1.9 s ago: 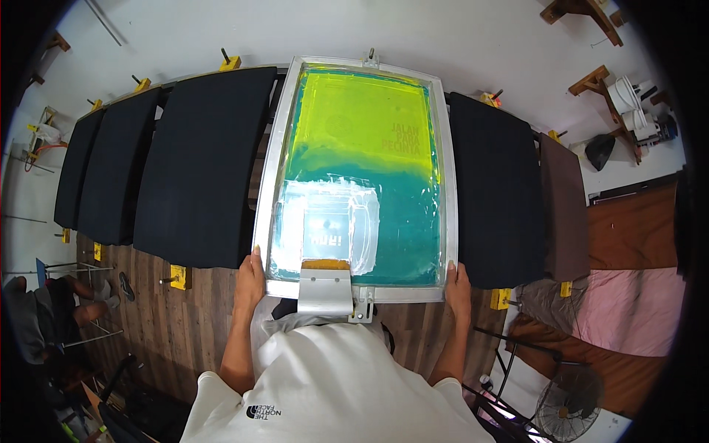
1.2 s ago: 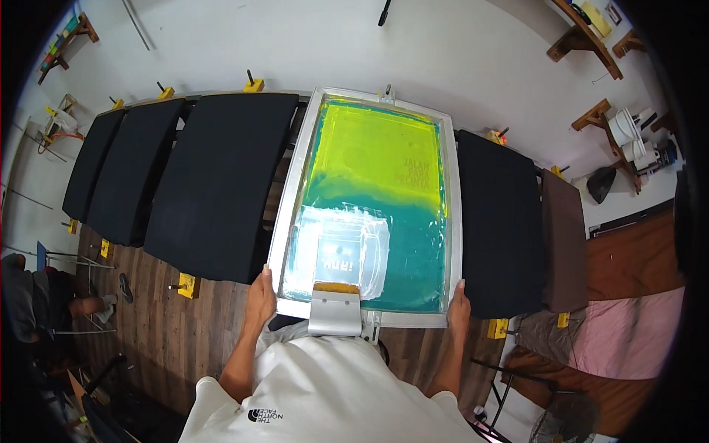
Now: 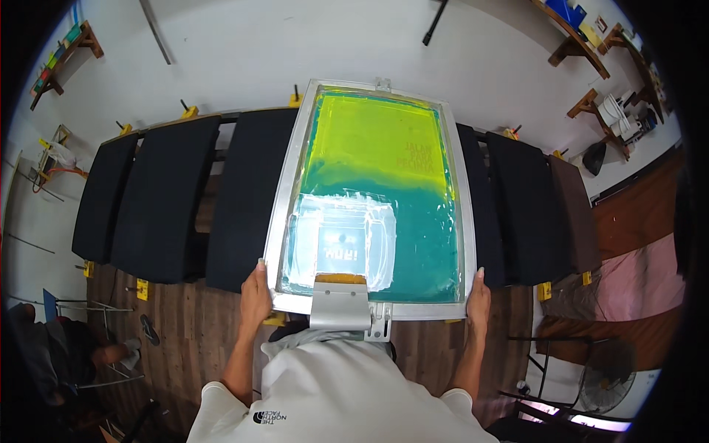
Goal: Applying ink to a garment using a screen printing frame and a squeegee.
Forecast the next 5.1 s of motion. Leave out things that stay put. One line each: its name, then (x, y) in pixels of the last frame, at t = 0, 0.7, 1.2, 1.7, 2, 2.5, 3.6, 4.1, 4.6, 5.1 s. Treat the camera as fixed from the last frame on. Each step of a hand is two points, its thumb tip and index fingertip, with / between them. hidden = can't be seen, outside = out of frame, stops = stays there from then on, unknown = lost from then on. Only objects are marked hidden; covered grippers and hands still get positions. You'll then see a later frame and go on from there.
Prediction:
metal-handled squeegee: (340, 302) (341, 296) (340, 299) (340, 299) (340, 300) (337, 299) (351, 280) (347, 271) (329, 231) (335, 295)
left hand: (259, 265)/(267, 274) (262, 267)/(265, 269) (262, 271)/(264, 273) (262, 270)/(266, 272) (262, 270)/(265, 273) (263, 269)/(265, 273) (330, 290)/(338, 282) (327, 286)/(343, 262) (314, 244)/(325, 230) (319, 304)/(329, 281)
right hand: (482, 269)/(466, 282) (472, 256)/(458, 265) (468, 258)/(454, 263) (468, 258)/(456, 266) (469, 258)/(457, 267) (468, 257)/(456, 266) (370, 285)/(361, 276) (367, 285)/(357, 266) (347, 239)/(340, 226) (358, 293)/(345, 282)

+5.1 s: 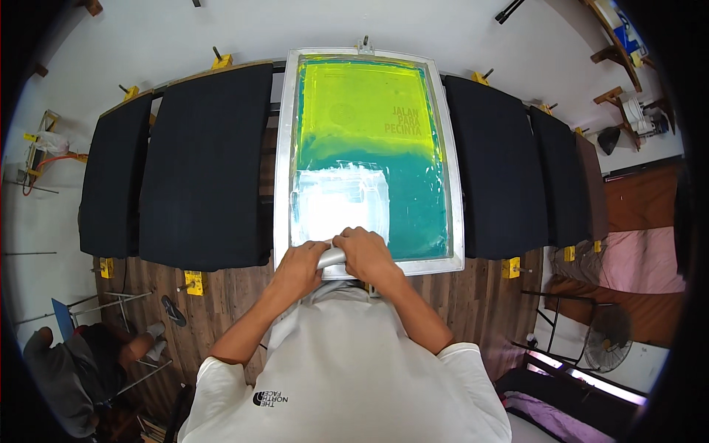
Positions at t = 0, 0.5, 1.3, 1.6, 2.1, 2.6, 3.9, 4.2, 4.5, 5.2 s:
metal-handled squeegee: (331, 258) (357, 207) (345, 235) (348, 232) (345, 259) (342, 217) (333, 211) (334, 261) (333, 203) (337, 200)
left hand: (316, 267)/(325, 245) (340, 213)/(351, 200) (326, 246)/(340, 231) (329, 233)/(342, 221) (325, 273)/(341, 251) (324, 228)/(337, 210) (320, 222)/(334, 199) (316, 271)/(333, 245) (318, 209)/(332, 187) (322, 208)/(335, 193)
right hand: (353, 257)/(341, 245) (372, 213)/(365, 202) (363, 249)/(352, 226) (363, 234)/(353, 220) (363, 269)/(350, 248) (359, 225)/(349, 208) (351, 215)/(344, 203) (351, 267)/(344, 254) (348, 208)/(343, 198) (355, 206)/(347, 196)

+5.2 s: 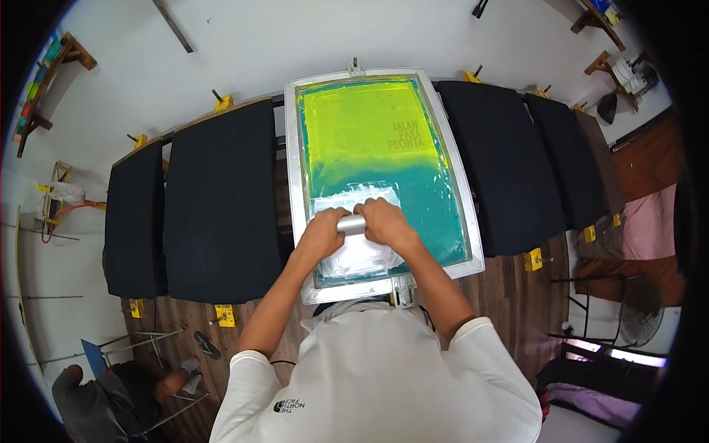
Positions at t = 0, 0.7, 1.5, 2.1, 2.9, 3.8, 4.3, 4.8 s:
metal-handled squeegee: (351, 224) (361, 223) (366, 234) (360, 206) (363, 260) (366, 279) (360, 240) (366, 228)
left hand: (338, 233)/(349, 217) (342, 230)/(351, 218) (348, 245)/(354, 230) (343, 217)/(348, 204) (344, 267)/(356, 249) (349, 293)/(359, 272) (345, 251)/(352, 233) (350, 237)/(356, 226)
right hand: (369, 226)/(360, 218) (375, 224)/(364, 214) (381, 240)/(365, 224) (373, 212)/(361, 200) (377, 265)/(369, 248) (384, 283)/(373, 267) (378, 246)/(369, 230) (380, 232)/(370, 219)

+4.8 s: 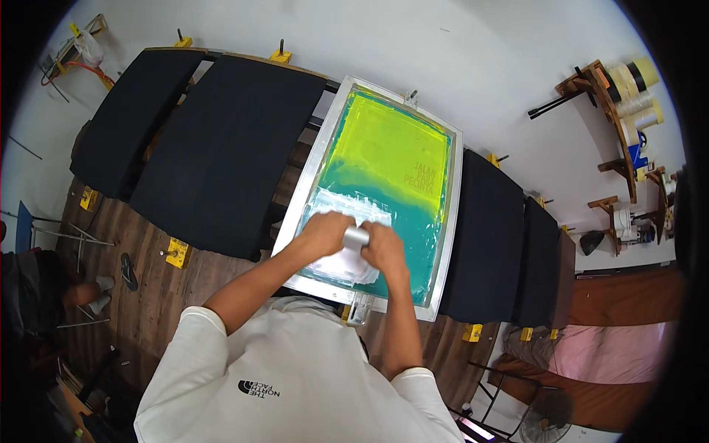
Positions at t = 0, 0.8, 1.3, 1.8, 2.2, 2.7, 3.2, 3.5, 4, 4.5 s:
metal-handled squeegee: (356, 237) (341, 277) (338, 262) (345, 227) (341, 239) (336, 270) (343, 243) (329, 285) (336, 271) (346, 227)
left hand: (338, 237)/(349, 230) (325, 272)/(338, 263) (320, 267)/(338, 256) (328, 226)/(346, 218) (321, 237)/(343, 227) (314, 268)/(334, 258) (328, 241)/(344, 233) (313, 279)/(333, 269) (315, 280)/(335, 262) (328, 229)/(346, 222)
right hand: (366, 246)/(362, 231) (355, 282)/(351, 262) (347, 282)/(347, 256) (357, 236)/(357, 222) (352, 250)/(353, 234) (346, 283)/(346, 264) (356, 252)/(354, 237) (345, 292)/(344, 276) (344, 283)/(344, 269) (358, 238)/(358, 227)

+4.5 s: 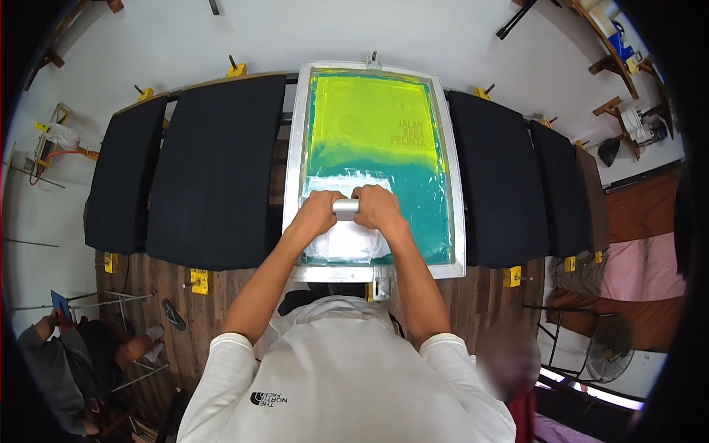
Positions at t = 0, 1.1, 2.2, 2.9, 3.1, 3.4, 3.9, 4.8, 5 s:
metal-handled squeegee: (346, 207) (349, 256) (355, 202) (353, 252) (354, 260) (355, 259) (354, 259) (347, 255) (344, 255)
left hand: (329, 215)/(345, 202) (331, 260)/(348, 245) (335, 208)/(349, 197) (333, 256)/(346, 244) (336, 263)/(348, 251) (335, 263)/(347, 250) (331, 266)/(345, 251) (320, 265)/(337, 246) (321, 267)/(337, 247)
right hand: (361, 214)/(358, 203) (363, 269)/(357, 248) (370, 208)/(362, 196) (368, 261)/(361, 242) (368, 269)/(362, 249) (368, 273)/(361, 246) (393, 290)/(386, 299) (385, 287)/(383, 299) (382, 285)/(381, 297)

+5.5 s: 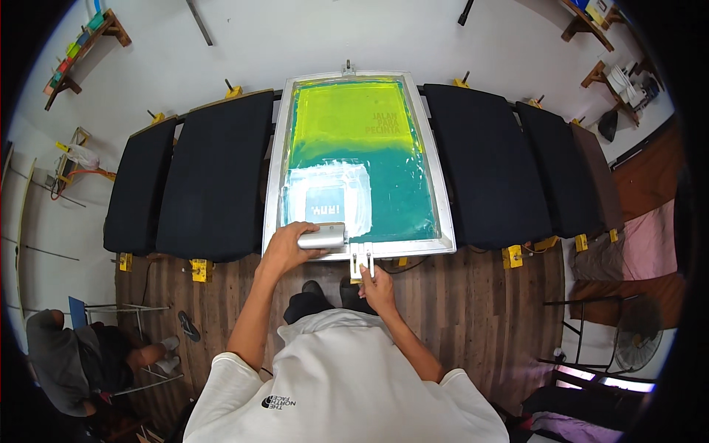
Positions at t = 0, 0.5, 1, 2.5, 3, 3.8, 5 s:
metal-handled squeegee: (320, 236) (322, 239) (333, 237) (327, 238) (329, 239) (333, 241) (352, 199)
left hand: (321, 252)/(315, 230) (325, 255)/(316, 231) (329, 254)/(323, 232) (317, 253)/(319, 234) (314, 255)/(320, 234) (321, 254)/(324, 234) (335, 203)/(340, 197)
right hand: (360, 266)/(360, 276) (366, 267)/(364, 276) (373, 266)/(370, 280) (365, 270)/(375, 291) (368, 270)/(378, 291) (373, 271)/(381, 287) (365, 202)/(357, 195)

